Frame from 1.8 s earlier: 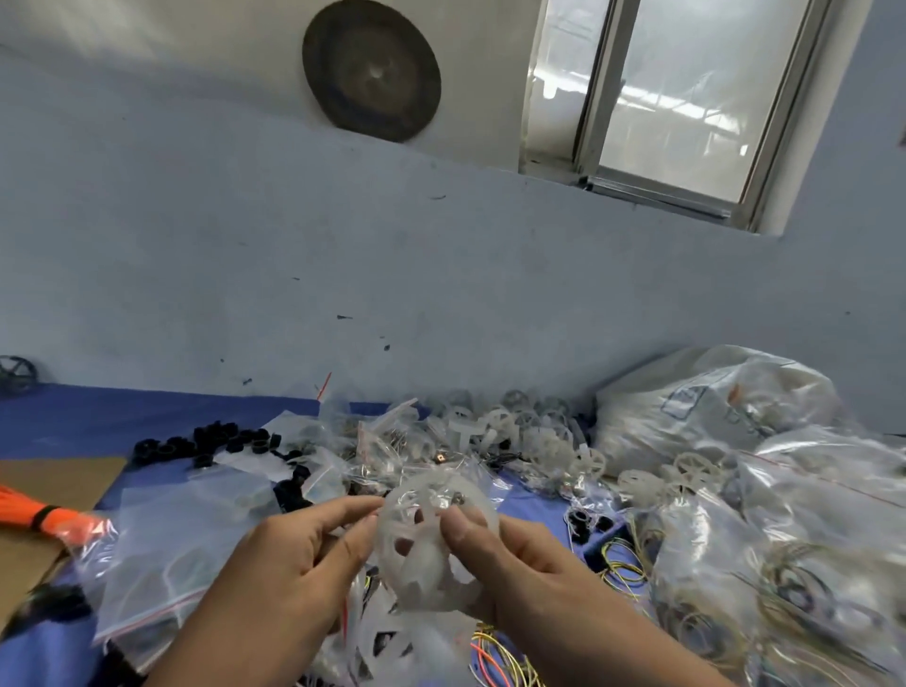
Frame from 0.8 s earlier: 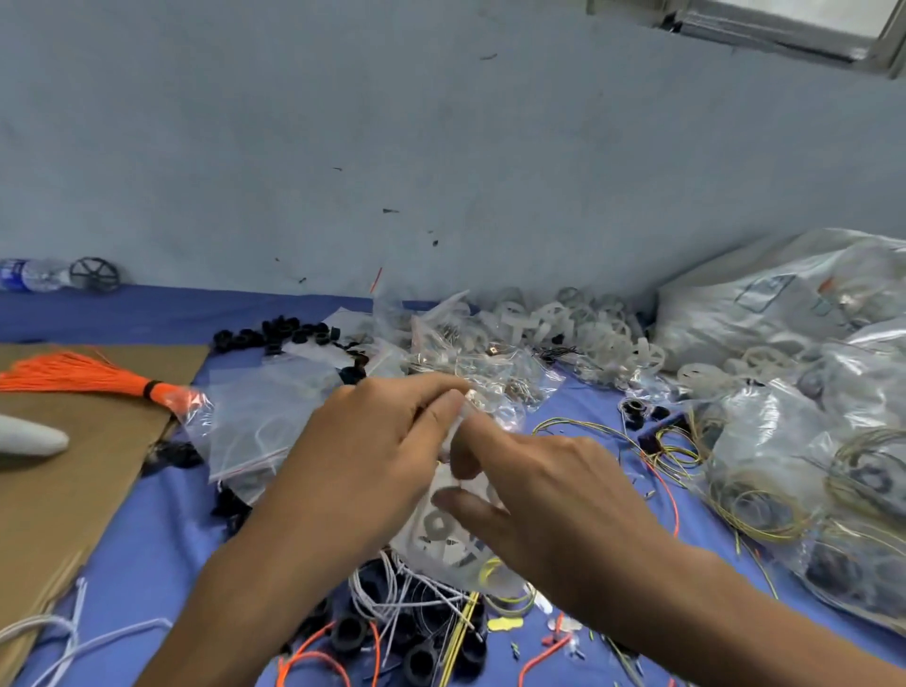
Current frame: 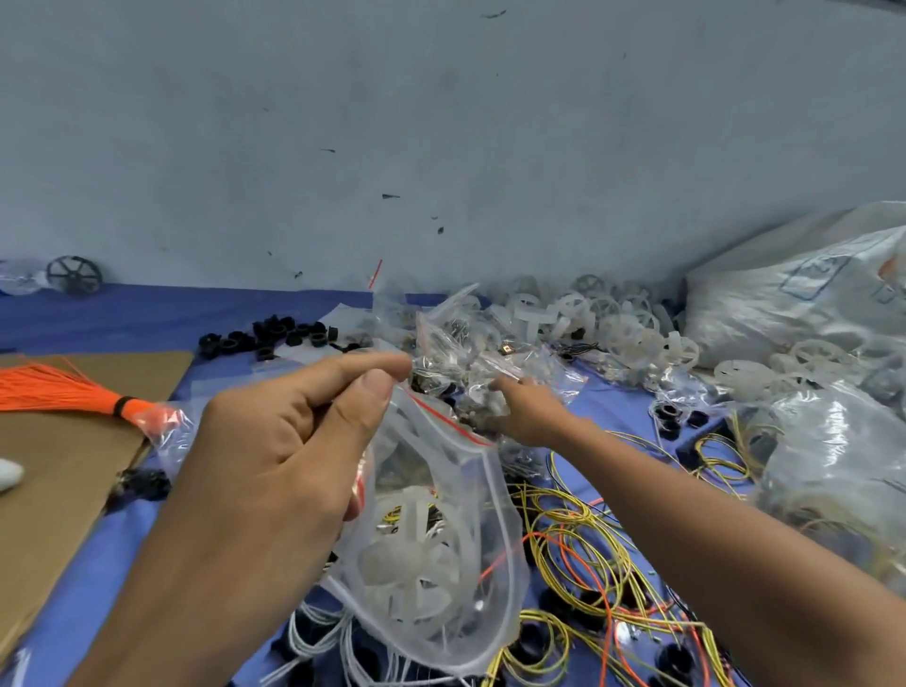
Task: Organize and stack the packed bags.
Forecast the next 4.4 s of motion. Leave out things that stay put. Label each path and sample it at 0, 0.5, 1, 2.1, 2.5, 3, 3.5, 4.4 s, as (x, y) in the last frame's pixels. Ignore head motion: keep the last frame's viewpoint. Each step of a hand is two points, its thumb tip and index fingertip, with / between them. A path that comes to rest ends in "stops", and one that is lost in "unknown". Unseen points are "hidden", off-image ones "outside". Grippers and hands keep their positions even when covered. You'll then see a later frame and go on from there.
clear zip bag with red strip: (428, 531) (435, 537) (431, 556) (433, 460) (511, 444) (493, 521) (486, 558) (482, 544)
white plastic wheels: (413, 555) (418, 574) (424, 576) (416, 530) (528, 522) (475, 579) (478, 588) (474, 582)
small packet of metal parts: (488, 401) (547, 315) (474, 539) (461, 455) (536, 481) (504, 556) (523, 583) (521, 573)
left hand: (387, 375)/(426, 352) (394, 378)/(432, 373) (428, 397)/(458, 380) (351, 424)/(343, 377) (416, 468)/(398, 451) (396, 401)/(391, 385) (413, 396)/(405, 402) (413, 403)/(408, 404)
right hand: (493, 418)/(496, 390) (582, 307)/(583, 316) (449, 494)/(453, 465) (489, 335)/(476, 343) (567, 282)/(529, 275) (604, 384)/(565, 380) (426, 405)/(423, 400) (485, 418)/(504, 395)

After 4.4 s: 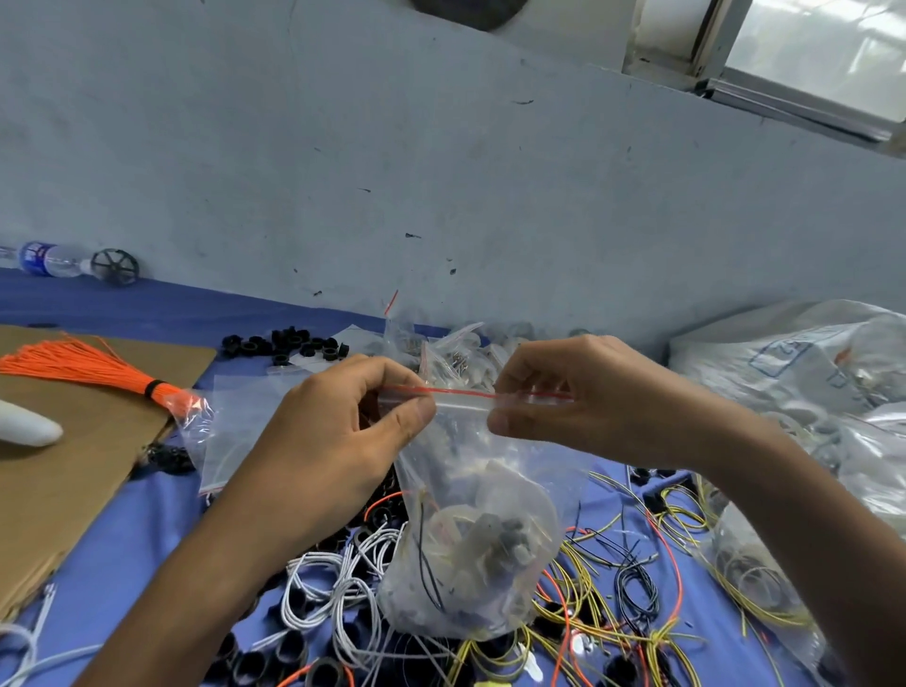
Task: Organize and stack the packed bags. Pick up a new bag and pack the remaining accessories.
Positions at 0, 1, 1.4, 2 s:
clear zip bag with red strip: (474, 517) (465, 553) (465, 563) (474, 530)
white plastic wheels: (464, 545) (450, 593) (455, 591) (456, 578)
small packet of metal parts: (501, 544) (474, 579) (471, 584) (474, 573)
left hand: (434, 402)/(430, 403) (508, 438)/(498, 431) (507, 458)/(503, 416) (482, 451)/(480, 399)
right hand: (487, 421)/(502, 408) (513, 436)/(517, 441) (507, 443)/(505, 449) (569, 431)/(566, 437)

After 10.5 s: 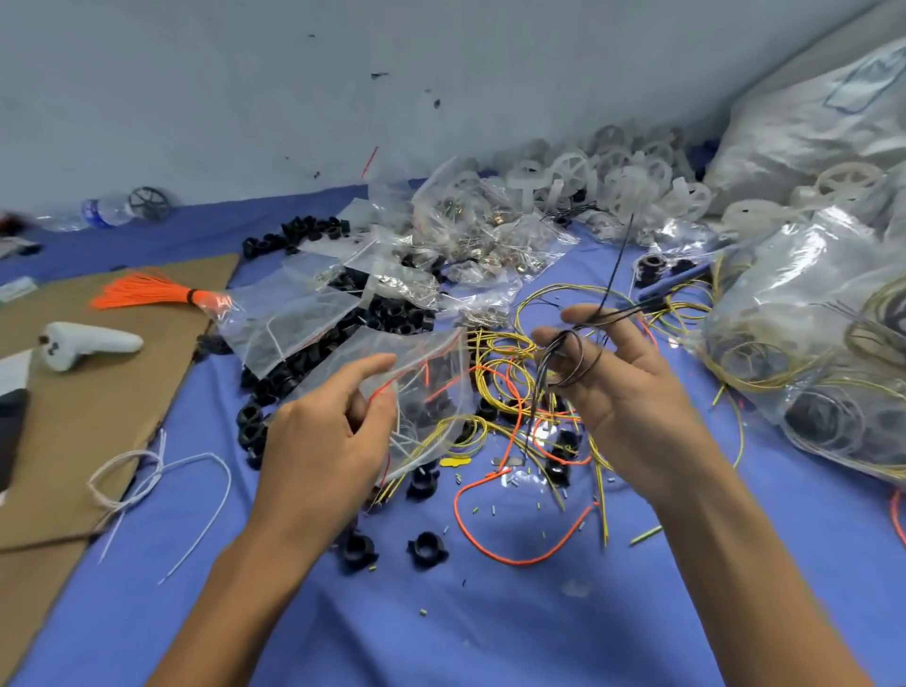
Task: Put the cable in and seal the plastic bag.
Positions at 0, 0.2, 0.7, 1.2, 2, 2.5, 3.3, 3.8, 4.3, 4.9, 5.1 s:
clear zip bag with red strip: (396, 397) (400, 402) (431, 376) (339, 352) (292, 292) (347, 319) (362, 380) (353, 379) (344, 378) (295, 353) (301, 355)
black wire coil: (563, 361) (481, 407) (391, 398) (334, 373) (256, 315) hidden hidden hidden hidden hidden hidden
white wire coil: (401, 387) (401, 387) (401, 387) (376, 395) (346, 404) (525, 305) (365, 378) (351, 382) (340, 385) (306, 367) (306, 367)
left hand: (391, 391)/(401, 362) (389, 397)/(396, 364) (445, 419)/(471, 380) (281, 319)/(301, 290) (216, 265)/(237, 239) (301, 300)/(315, 268) (422, 424)/(432, 368) unknown
right hand: (569, 340)/(565, 319) (495, 393)/(489, 370) (437, 411)/(402, 412) (355, 392)/(325, 380) (329, 423)/(353, 430) (551, 320)/(518, 340) (401, 450)/(390, 428) unknown

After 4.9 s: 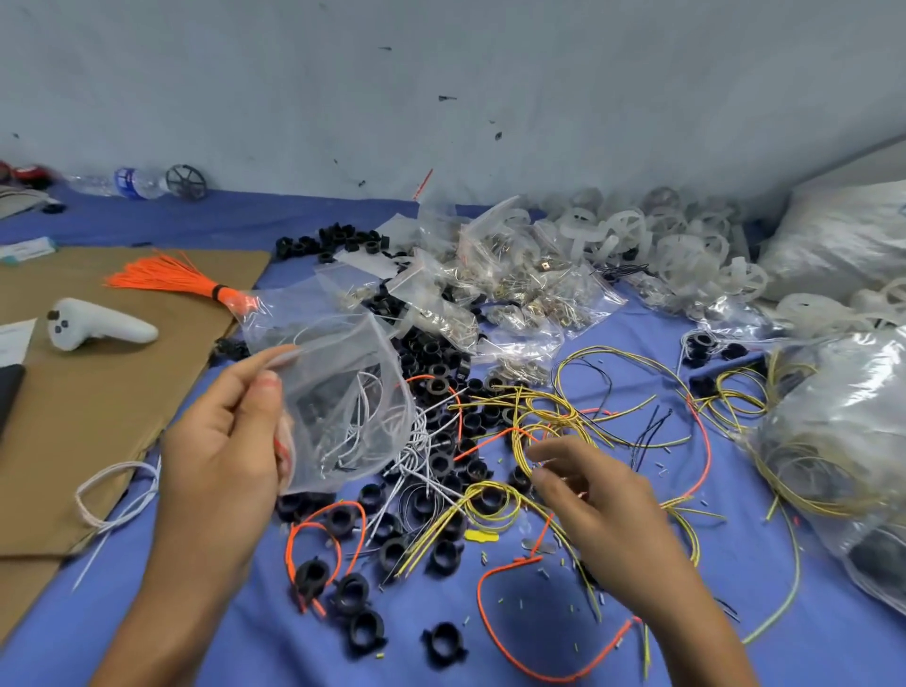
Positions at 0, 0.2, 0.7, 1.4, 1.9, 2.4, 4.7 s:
clear zip bag with red strip: (344, 404) (351, 408) (374, 422) (404, 437) (412, 439) (417, 440) (394, 485)
white wire coil: (351, 418) (351, 419) (388, 431) (405, 445) (405, 439) (410, 438) (336, 501)
yellow wire coil: (488, 506) (484, 503) (499, 505) (539, 509) (572, 445) (616, 437) (397, 492)
left hand: (263, 372)/(299, 350) (273, 378)/(306, 355) (303, 394)/(330, 368) (338, 411)/(364, 377) (351, 413)/(379, 377) (364, 409)/(382, 376) (468, 542)/(488, 482)
right hand: (535, 474)/(523, 465) (495, 504)/(479, 490) (515, 515)/(511, 492) (525, 539)/(510, 486) (586, 450)/(566, 428) (636, 436)/(624, 419) (235, 676)/(198, 646)

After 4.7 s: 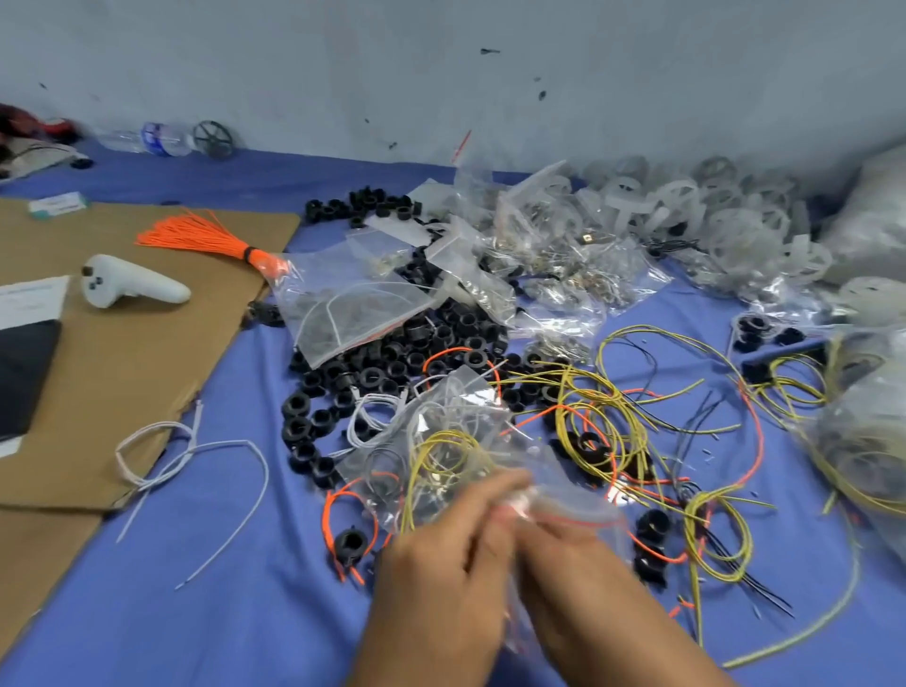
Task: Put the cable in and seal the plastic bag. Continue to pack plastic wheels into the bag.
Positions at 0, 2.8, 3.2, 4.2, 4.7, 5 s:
clear zip bag with red strip: (450, 460) hidden (567, 417) (522, 411) (427, 354) (435, 351)
yellow wire coil: (446, 467) hidden (544, 417) (516, 447) (375, 444) (377, 428)
pair of white plastic wheels: hidden (653, 199) (833, 171) (551, 387) (424, 413) (434, 405)
right hand: (287, 643)/(250, 612) (671, 190)/(673, 185) (858, 160)/(824, 153) (595, 404)/(576, 319) (701, 311)/(690, 294) (577, 332)/(565, 335)

